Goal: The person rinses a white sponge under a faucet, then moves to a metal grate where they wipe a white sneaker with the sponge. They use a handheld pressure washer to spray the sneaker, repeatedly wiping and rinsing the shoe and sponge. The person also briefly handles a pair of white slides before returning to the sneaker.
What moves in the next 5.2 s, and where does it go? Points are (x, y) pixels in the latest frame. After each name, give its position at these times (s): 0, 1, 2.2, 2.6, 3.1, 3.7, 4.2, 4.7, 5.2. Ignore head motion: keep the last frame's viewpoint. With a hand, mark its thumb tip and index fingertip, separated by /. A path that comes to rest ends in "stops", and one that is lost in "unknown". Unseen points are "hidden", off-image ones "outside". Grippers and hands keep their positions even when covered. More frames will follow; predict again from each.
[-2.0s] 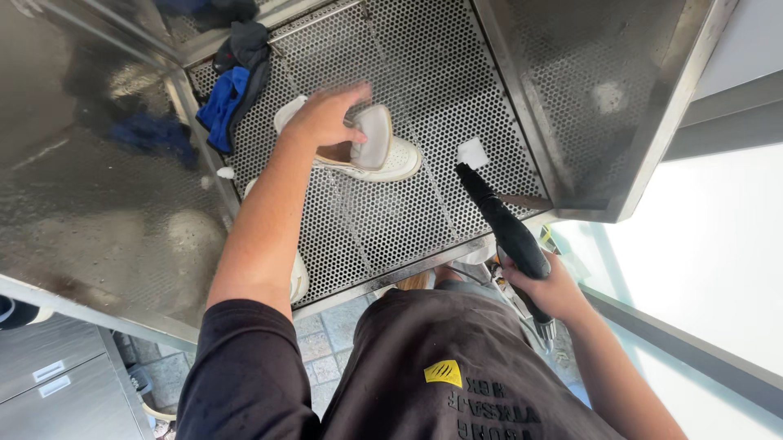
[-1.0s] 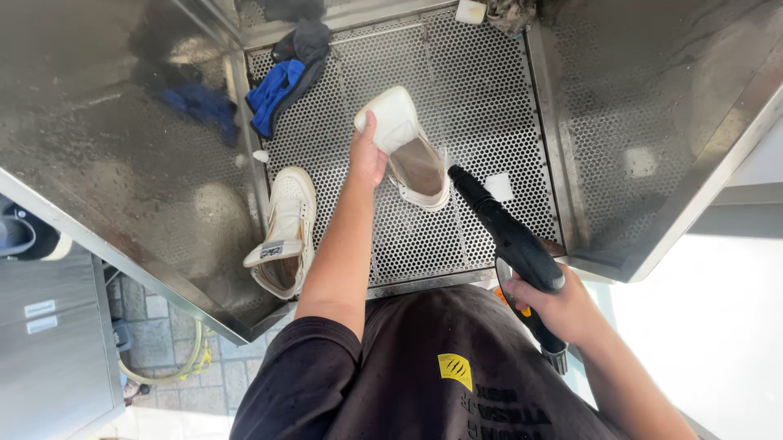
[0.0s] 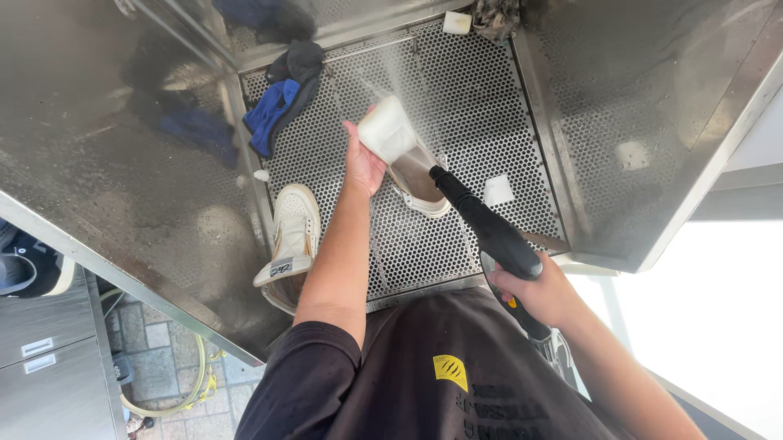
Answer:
black pressure washer spray gun: (499, 240) (494, 235) (503, 233) (512, 250) (512, 250) (496, 256) (499, 243) (498, 236) (490, 252)
left hand: (351, 125)/(376, 108) (391, 149)/(378, 115) (397, 146)/(387, 113) (388, 124)/(385, 116) (389, 131)/(391, 121) (375, 125)/(377, 111) (392, 143)/(382, 113) (377, 149)/(386, 124) (326, 124)/(388, 118)
right hand: (491, 277)/(499, 277) (486, 274)/(494, 271) (495, 277)/(500, 269) (508, 293)/(510, 290) (503, 290)/(508, 289) (490, 292)/(496, 294) (490, 282)/(497, 281) (488, 278)/(495, 276) (484, 291)/(490, 292)

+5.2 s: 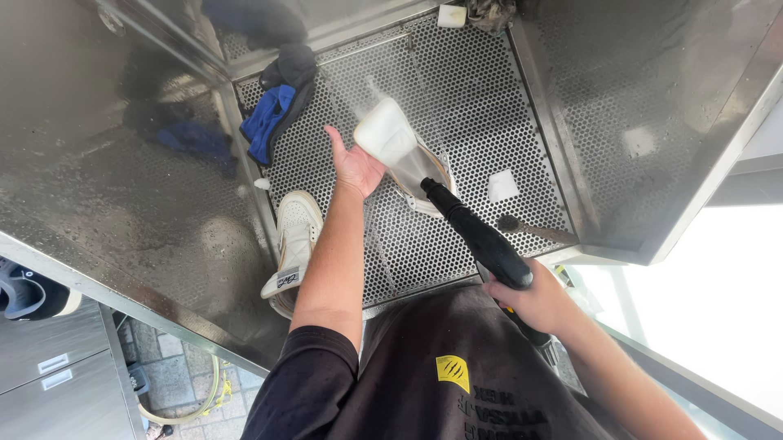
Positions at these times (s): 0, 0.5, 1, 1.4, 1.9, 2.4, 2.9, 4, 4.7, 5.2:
white high-top sneaker: (403, 156) (400, 158) (413, 164) (408, 163) (414, 173) (365, 141) (330, 126) (411, 203) stops
black pressure washer spray gun: (492, 249) (494, 248) (521, 235) (538, 259) (545, 273) (540, 261) (532, 265) (495, 242) (485, 232) (488, 228)
left hand: (321, 130)/(383, 120) (330, 129)/(383, 122) (412, 162)/(398, 135) (402, 139)/(388, 132) (406, 169)/(401, 164) (372, 148)/(318, 132) (313, 133)/(280, 111) (439, 215)/(426, 181) (456, 259)/(464, 193) (454, 237)/(461, 196)
right hand: (488, 289)/(494, 289) (490, 288)/(497, 288) (511, 276)/(514, 267) (529, 296)/(532, 288) (538, 307)/(541, 300) (539, 298)/(539, 290) (529, 303)/(532, 295) (498, 273)/(508, 273) (481, 257)/(492, 260) (484, 254)/(497, 257)

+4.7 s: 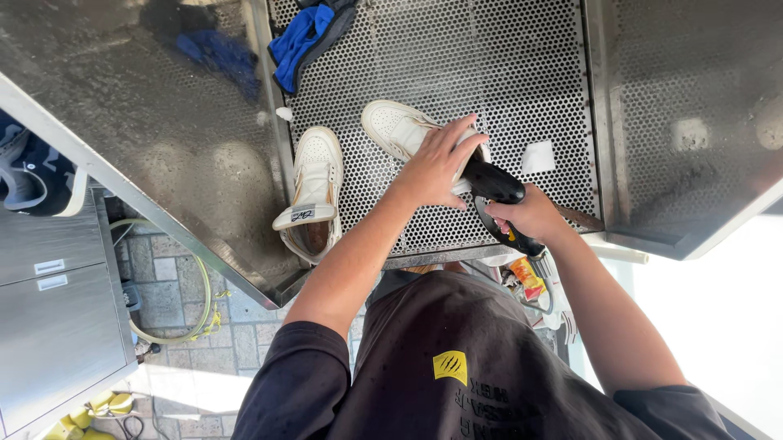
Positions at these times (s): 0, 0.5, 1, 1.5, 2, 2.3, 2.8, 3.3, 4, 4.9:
left hand: (460, 210)/(483, 138) (462, 188)/(478, 143) stops

